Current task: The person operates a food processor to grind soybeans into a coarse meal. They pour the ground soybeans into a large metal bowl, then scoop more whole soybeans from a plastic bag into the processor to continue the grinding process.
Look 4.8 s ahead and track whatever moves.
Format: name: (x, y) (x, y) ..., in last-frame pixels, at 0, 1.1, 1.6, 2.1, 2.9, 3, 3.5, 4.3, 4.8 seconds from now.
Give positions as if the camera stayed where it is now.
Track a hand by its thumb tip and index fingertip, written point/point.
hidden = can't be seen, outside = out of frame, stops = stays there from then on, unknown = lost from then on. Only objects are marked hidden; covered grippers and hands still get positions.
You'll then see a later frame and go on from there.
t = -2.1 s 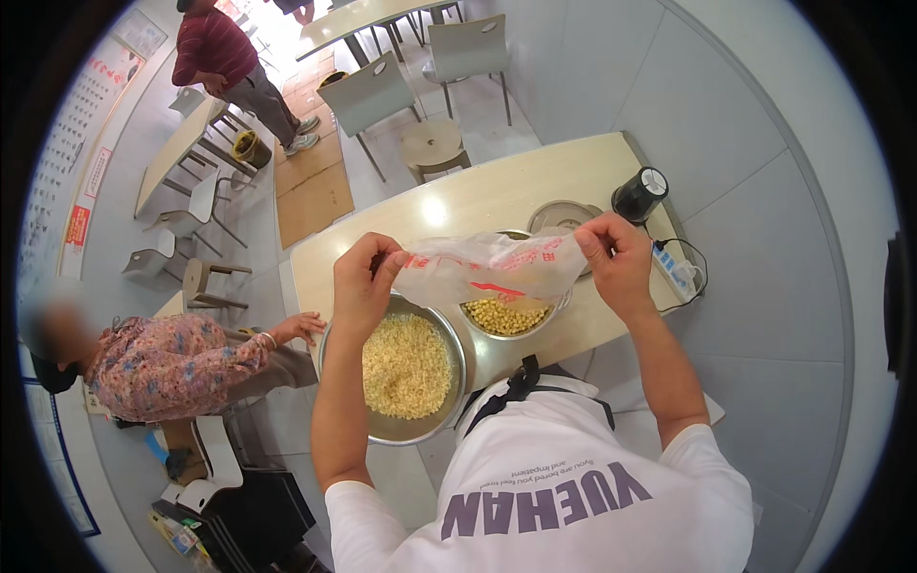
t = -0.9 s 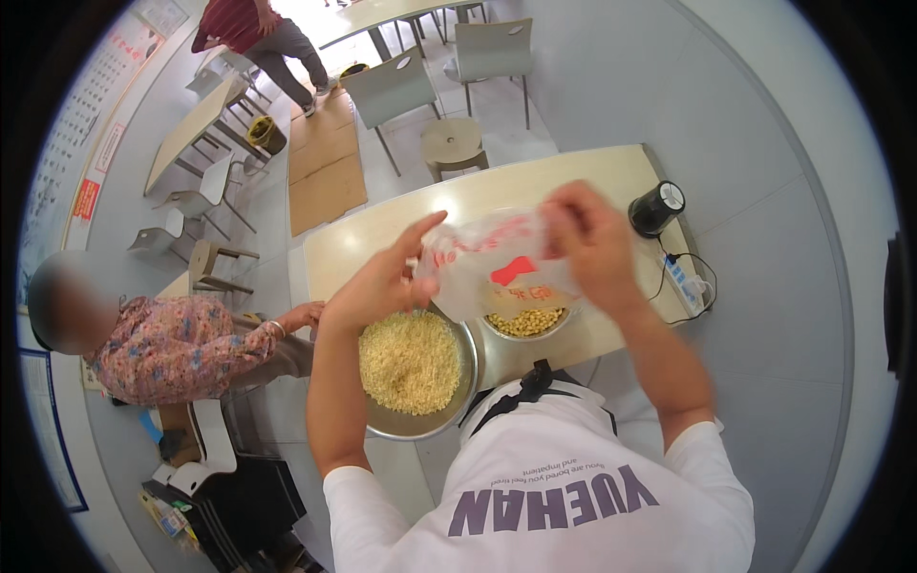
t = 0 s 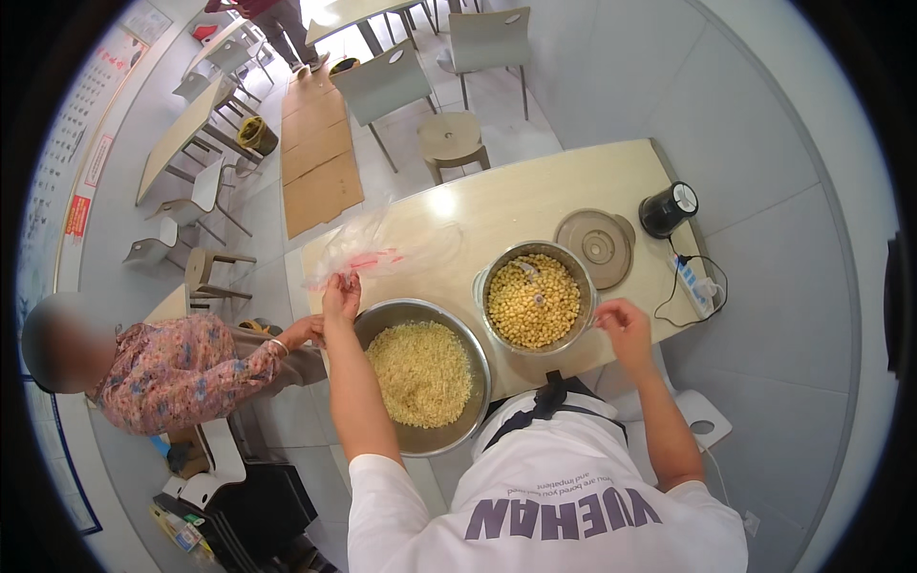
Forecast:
round translucent gray lid: (593, 249) (608, 249) (629, 244) (560, 275) (548, 285) (551, 283) (557, 279) (574, 268) (574, 268)
steel food processor bowl: (534, 298) (545, 289) (561, 280) stops
left hand: (332, 273)/(338, 269) (486, 308)/(470, 285) (542, 293)/(536, 293) (497, 285)/(485, 267) (490, 261)/(491, 248) (487, 258)/(489, 248) (488, 262)/(488, 257) (482, 271)/(481, 269) (487, 264)/(486, 262)
right hand: (603, 315)/(597, 310) (619, 256)/(648, 237) (639, 259)/(653, 254) (576, 280)/(605, 242) (576, 315)/(599, 290) (577, 314)/(601, 286) (581, 305)/(604, 271) (654, 219)/(660, 224) (666, 233)/(659, 244)

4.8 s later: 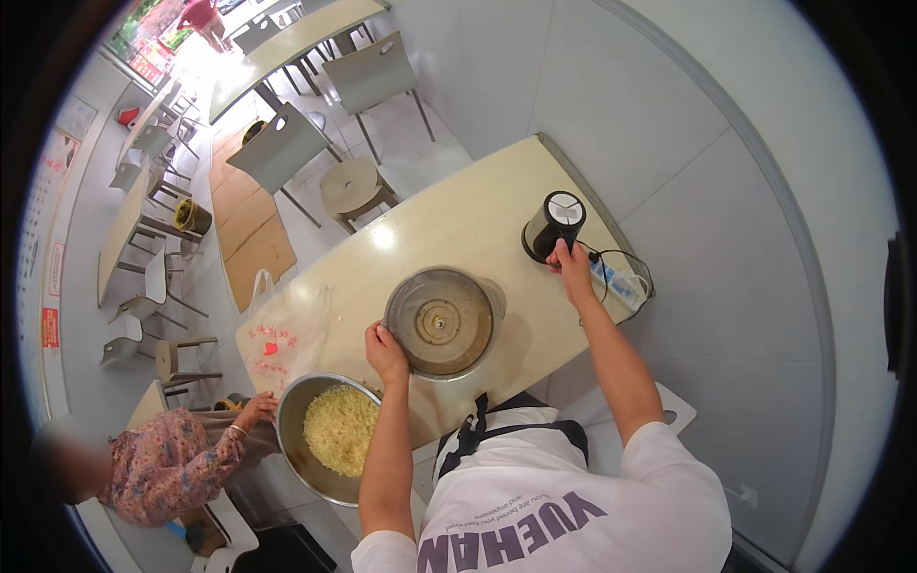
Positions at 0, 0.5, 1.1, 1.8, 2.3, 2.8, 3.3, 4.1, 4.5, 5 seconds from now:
black food processor motor with white top: (555, 226) (461, 294) (420, 324) (410, 323) (421, 317) (426, 320) (428, 323) (430, 306) (429, 302) (442, 298)
left hand: (379, 325)/(381, 321) (384, 315)/(387, 311) (390, 311)/(392, 308) (389, 312)/(391, 309) (385, 311)/(370, 295) (444, 340)/(462, 288) (429, 348)/(464, 309) (456, 310)/(450, 263) (456, 307)/(441, 263) (450, 311)/(438, 264)
right hand: (559, 239)/(556, 252) (510, 309)/(505, 314) (466, 301)/(482, 311) (452, 312)/(470, 316) (467, 317)/(478, 331) (496, 280)/(495, 266) (495, 306)/(493, 297) (494, 332)/(498, 325) (488, 338)/(494, 335) (477, 344)/(484, 343)

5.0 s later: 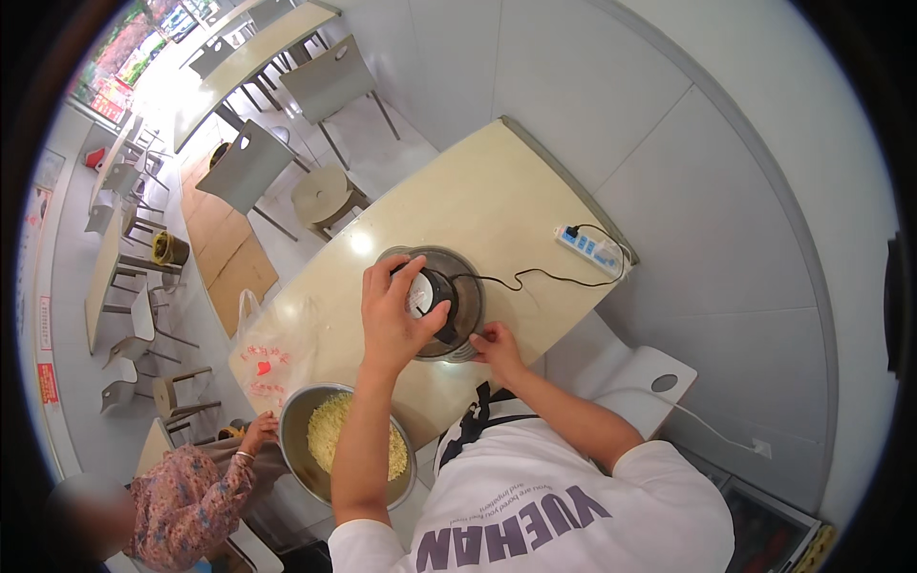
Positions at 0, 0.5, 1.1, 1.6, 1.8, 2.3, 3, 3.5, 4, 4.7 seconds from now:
left hand: (436, 305)/(418, 261) (439, 304)/(393, 261) (442, 310)/(394, 260) (407, 314)/(393, 262) (404, 315)/(394, 262) (402, 315)/(394, 266) stops
right hand: (468, 335)/(475, 333) (445, 290)/(437, 249) (426, 344)/(414, 263) (417, 333)/(416, 272) (414, 331)/(418, 270) stops

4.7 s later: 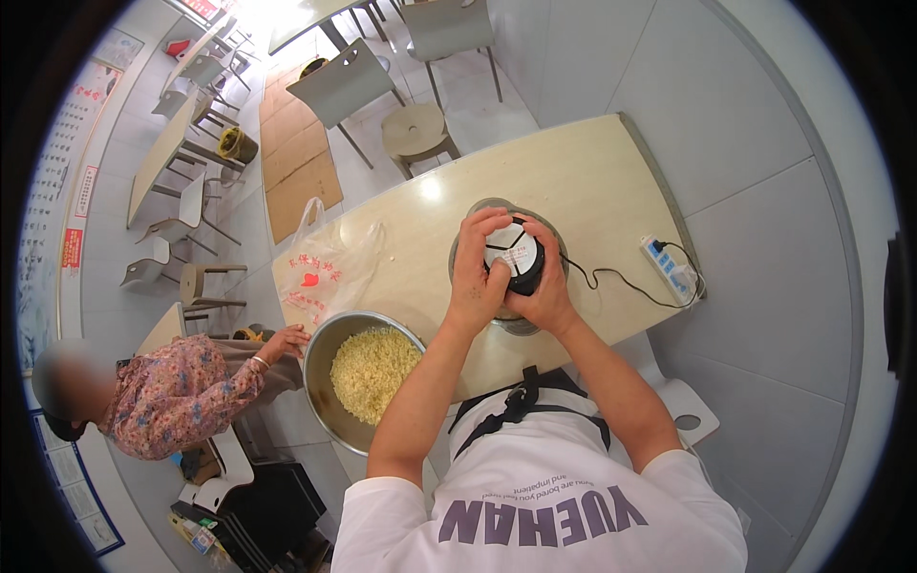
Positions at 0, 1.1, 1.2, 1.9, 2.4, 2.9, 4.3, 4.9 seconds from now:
left hand: (494, 265)/(506, 223) (517, 256)/(499, 217) (516, 256)/(499, 216) (515, 258)/(504, 223) (515, 258)/(505, 223) (516, 257)/(505, 224) (500, 259)/(492, 223) (504, 259)/(495, 224)

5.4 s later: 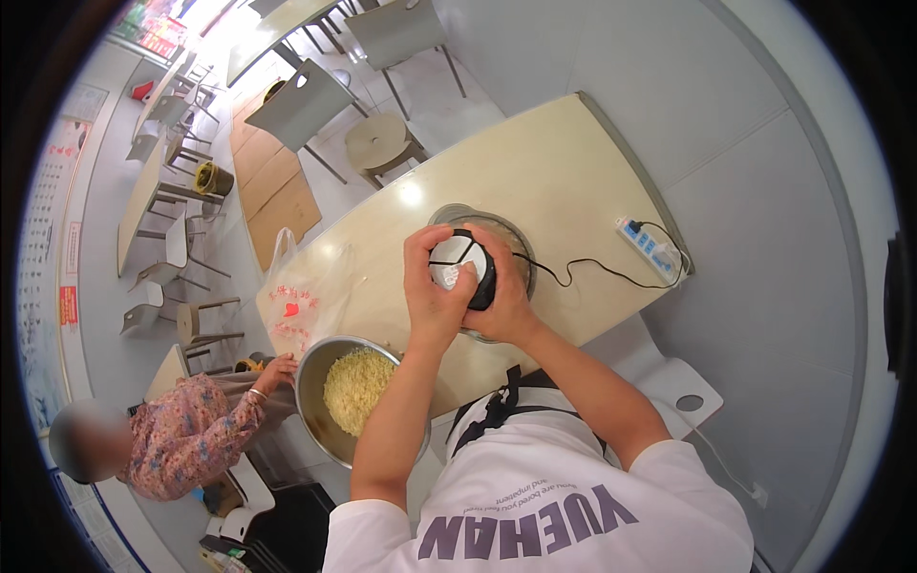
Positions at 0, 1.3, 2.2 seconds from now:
left hand: (464, 268)/(447, 235) (479, 265)/(459, 230) (485, 261)/(463, 229)
right hand: (451, 303)/(474, 232) (474, 288)/(504, 218) (487, 275)/(511, 216)

